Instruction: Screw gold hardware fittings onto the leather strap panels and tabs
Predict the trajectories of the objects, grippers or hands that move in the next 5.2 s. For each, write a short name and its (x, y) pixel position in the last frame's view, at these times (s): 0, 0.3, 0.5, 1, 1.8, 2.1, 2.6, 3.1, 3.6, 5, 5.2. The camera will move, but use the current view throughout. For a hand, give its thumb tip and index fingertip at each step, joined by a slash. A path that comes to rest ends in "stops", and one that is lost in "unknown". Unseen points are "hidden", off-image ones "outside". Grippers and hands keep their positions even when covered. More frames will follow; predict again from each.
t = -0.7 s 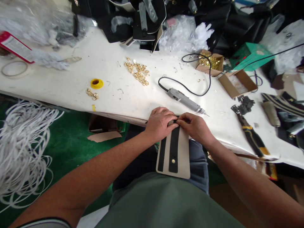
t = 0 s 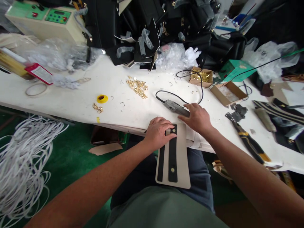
black and beige leather panel with gold fittings: (173, 156) (173, 157) (173, 156) (173, 159) (174, 160) (174, 159) (174, 160) (173, 161) (171, 140) (173, 141) (169, 159)
grey electric screwdriver: (179, 109) (187, 103) (210, 97) (208, 108) (204, 109) (206, 110) (204, 110) (205, 111) (178, 112) (190, 109) (190, 109)
left hand: (175, 135)/(174, 129) (176, 135)/(174, 129) (176, 135)/(175, 129) (176, 135)/(175, 129) (176, 135)/(175, 129) (176, 135)/(175, 129) (176, 135)/(175, 130) (176, 135)/(175, 130) (168, 131)/(173, 123) (170, 135)/(171, 129) (171, 142)/(168, 131)
right hand: (180, 115)/(184, 107) (188, 108)/(186, 108) (201, 106)/(197, 109) (180, 115)/(184, 123) (175, 121)/(183, 127) (176, 119)/(183, 124) (175, 119)/(181, 122) (175, 116)/(180, 121) (164, 121)/(173, 122) unknown

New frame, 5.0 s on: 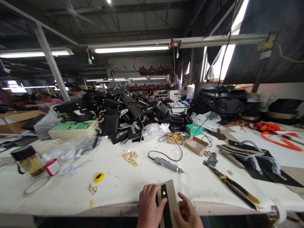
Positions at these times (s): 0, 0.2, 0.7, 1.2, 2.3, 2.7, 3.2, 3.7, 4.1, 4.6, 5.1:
black and beige leather panel with gold fittings: (168, 208) outside (155, 220) outside outside outside outside (173, 222) (166, 209) (156, 202) (160, 209)
left hand: (164, 200)/(163, 192) (161, 202)/(160, 194) (151, 207)/(155, 218) (158, 210)/(162, 221) (162, 209)/(164, 225) (164, 204)/(168, 206) (166, 204)/(168, 200) (159, 193)/(161, 191) (164, 205)/(166, 201) (156, 199)/(160, 205) (161, 203)/(164, 207)

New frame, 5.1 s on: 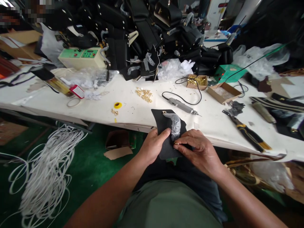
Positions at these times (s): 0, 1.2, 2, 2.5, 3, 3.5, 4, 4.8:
black and beige leather panel with gold fittings: (170, 133) (183, 144) hidden hidden hidden hidden hidden hidden
left hand: (171, 130)/(172, 132) (182, 132)/(181, 131) unknown
right hand: (176, 146)/(175, 145) (194, 170)/(194, 143) unknown

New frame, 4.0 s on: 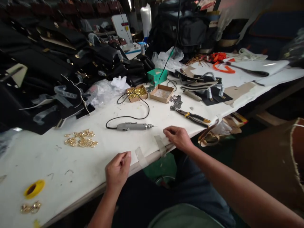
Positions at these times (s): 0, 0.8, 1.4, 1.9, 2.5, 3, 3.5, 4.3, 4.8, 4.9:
black and beige leather panel with wrapped handle: (69, 95) (69, 95) (69, 95) (69, 95) (69, 95) (69, 95) (69, 95) (69, 95) (65, 100) (64, 100)
left hand: (130, 155)/(129, 155) (131, 155)/(132, 158) (132, 155)/(133, 158) (133, 156)/(133, 161) (133, 157)/(134, 161) (132, 160)/(133, 164) (136, 160)/(136, 163) unknown
right hand: (165, 131)/(163, 134) (167, 127)/(166, 128) (168, 127)/(167, 129) (169, 128)/(168, 129) (169, 129)/(169, 129) (167, 132)/(168, 132) (167, 133)/(170, 131) (78, 104)/(86, 104) (70, 93)/(74, 92) (68, 90)/(73, 90)

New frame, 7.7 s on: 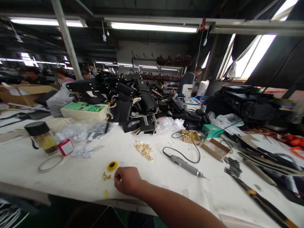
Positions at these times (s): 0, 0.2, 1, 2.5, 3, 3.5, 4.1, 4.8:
black and beige leather panel with wrapped handle: hidden hidden (143, 225) hidden hidden (148, 226) (148, 219) (149, 213)
small gold fitting: hidden (129, 177) (155, 194) hidden hidden hidden (156, 206) (153, 211)
right hand: (117, 181)/(116, 180) (129, 181)/(129, 180) (154, 199)/(157, 198) (164, 184)/(162, 184) (164, 185)/(161, 183) (167, 180)/(165, 183) (155, 209)/(155, 210) (154, 215)/(153, 214)

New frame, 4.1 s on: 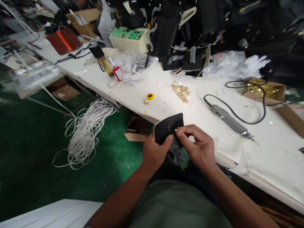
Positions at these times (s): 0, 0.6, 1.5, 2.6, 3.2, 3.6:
black and beige leather panel with wrapped handle: (170, 134) (172, 132) (168, 124) (217, 165) (218, 173) (209, 165)
small gold fitting: (179, 130) (175, 132) (170, 123) hidden hidden hidden
left hand: (171, 136)/(170, 135) (171, 139)/(172, 137) (168, 131)/(169, 125) (212, 181)/(216, 154) (226, 157)/(216, 146) (214, 146)/(207, 144)
right hand: (178, 132)/(177, 132) (176, 135)/(174, 134) (170, 124)/(169, 126) (221, 165)/(208, 160) (236, 160)/(221, 158) (225, 149)/(214, 152)

